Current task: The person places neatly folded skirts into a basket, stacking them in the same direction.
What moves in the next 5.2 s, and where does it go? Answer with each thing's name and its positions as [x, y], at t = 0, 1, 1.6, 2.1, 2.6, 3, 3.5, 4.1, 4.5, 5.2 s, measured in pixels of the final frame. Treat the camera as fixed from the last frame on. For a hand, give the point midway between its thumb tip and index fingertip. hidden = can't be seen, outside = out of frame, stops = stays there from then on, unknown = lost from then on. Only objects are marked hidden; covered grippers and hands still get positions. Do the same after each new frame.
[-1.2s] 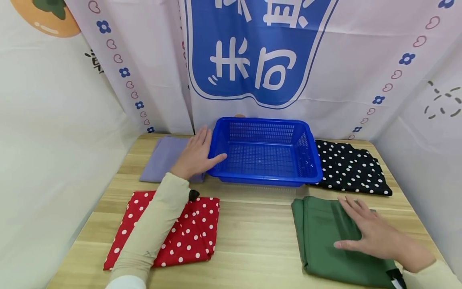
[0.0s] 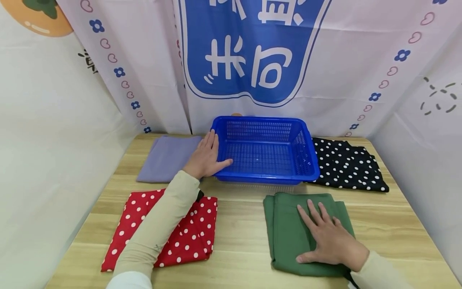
folded green skirt: [308, 233] [278, 230] [278, 230] [278, 230] [278, 231] [280, 231] [281, 234] [273, 189] [267, 153] [262, 142]
left hand: [218, 147] [208, 139] [194, 180] [219, 209] [245, 216] [243, 212] [241, 211] [229, 170] [228, 139] [228, 129]
right hand: [290, 229] [263, 221] [308, 213] [309, 216] [295, 220] [296, 216] [299, 220] [294, 175] [286, 139] [282, 128]

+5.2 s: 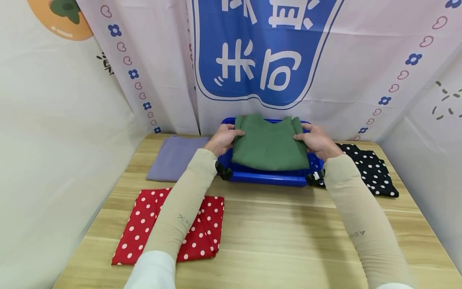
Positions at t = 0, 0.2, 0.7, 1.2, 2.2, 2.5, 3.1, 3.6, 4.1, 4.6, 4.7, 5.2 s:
folded green skirt: [270, 144] [270, 146] [265, 153] stops
folded black polka-dot skirt: [360, 169] [360, 169] [360, 169] [360, 169] [357, 176] [359, 191] [365, 221] [342, 226] [305, 229] [284, 229] stops
left hand: [237, 129] [237, 132] [228, 130] [229, 144] unknown
right hand: [290, 130] [288, 132] [309, 127] [329, 145] [323, 177] [326, 192] [330, 221] [308, 227] [271, 234] [253, 231] [258, 226] [321, 209]

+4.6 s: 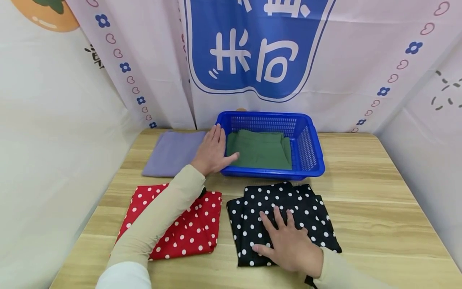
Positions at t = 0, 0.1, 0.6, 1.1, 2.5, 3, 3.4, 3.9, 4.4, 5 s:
folded black polka-dot skirt: [282, 224] [281, 224] [282, 224] [282, 224] [273, 175] [268, 142] [263, 148] stops
left hand: [225, 141] [223, 138] [210, 196] [228, 220] [214, 163] [222, 133] [218, 132] [199, 168] [187, 203] [194, 220]
right hand: [250, 227] [255, 222] [318, 203] [313, 214] [308, 163] [300, 134] [296, 136] [302, 139] [293, 149] [291, 150]

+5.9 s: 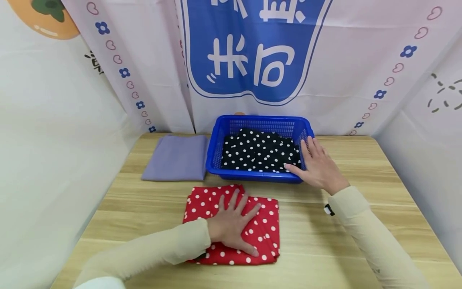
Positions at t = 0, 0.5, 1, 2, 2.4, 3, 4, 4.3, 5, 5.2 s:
folded red polka-dot skirt: [227, 225] [265, 227] [265, 226] [266, 225] [268, 231] [268, 203] [259, 150] stops

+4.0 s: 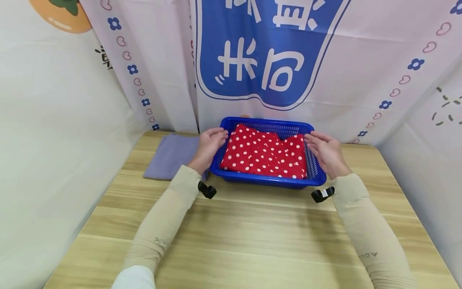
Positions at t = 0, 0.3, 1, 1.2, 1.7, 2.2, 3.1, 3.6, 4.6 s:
folded lavender skirt: [175, 157] [175, 157] [180, 158] [181, 158] [181, 160] [181, 177] [175, 207] [198, 215] [244, 221]
left hand: [218, 131] [198, 137] [181, 155] [184, 158] [183, 161] [181, 177] [174, 208] [199, 215] [232, 209]
right hand: [304, 134] [305, 134] [294, 152] stops

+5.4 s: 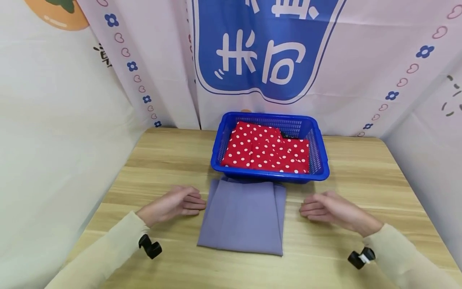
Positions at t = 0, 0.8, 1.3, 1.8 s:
folded lavender skirt: [244, 217] [247, 218] [251, 234] [256, 205]
left hand: [193, 194] [216, 203] [213, 212] [209, 181]
right hand: [300, 198] [272, 210] [281, 222] [294, 193]

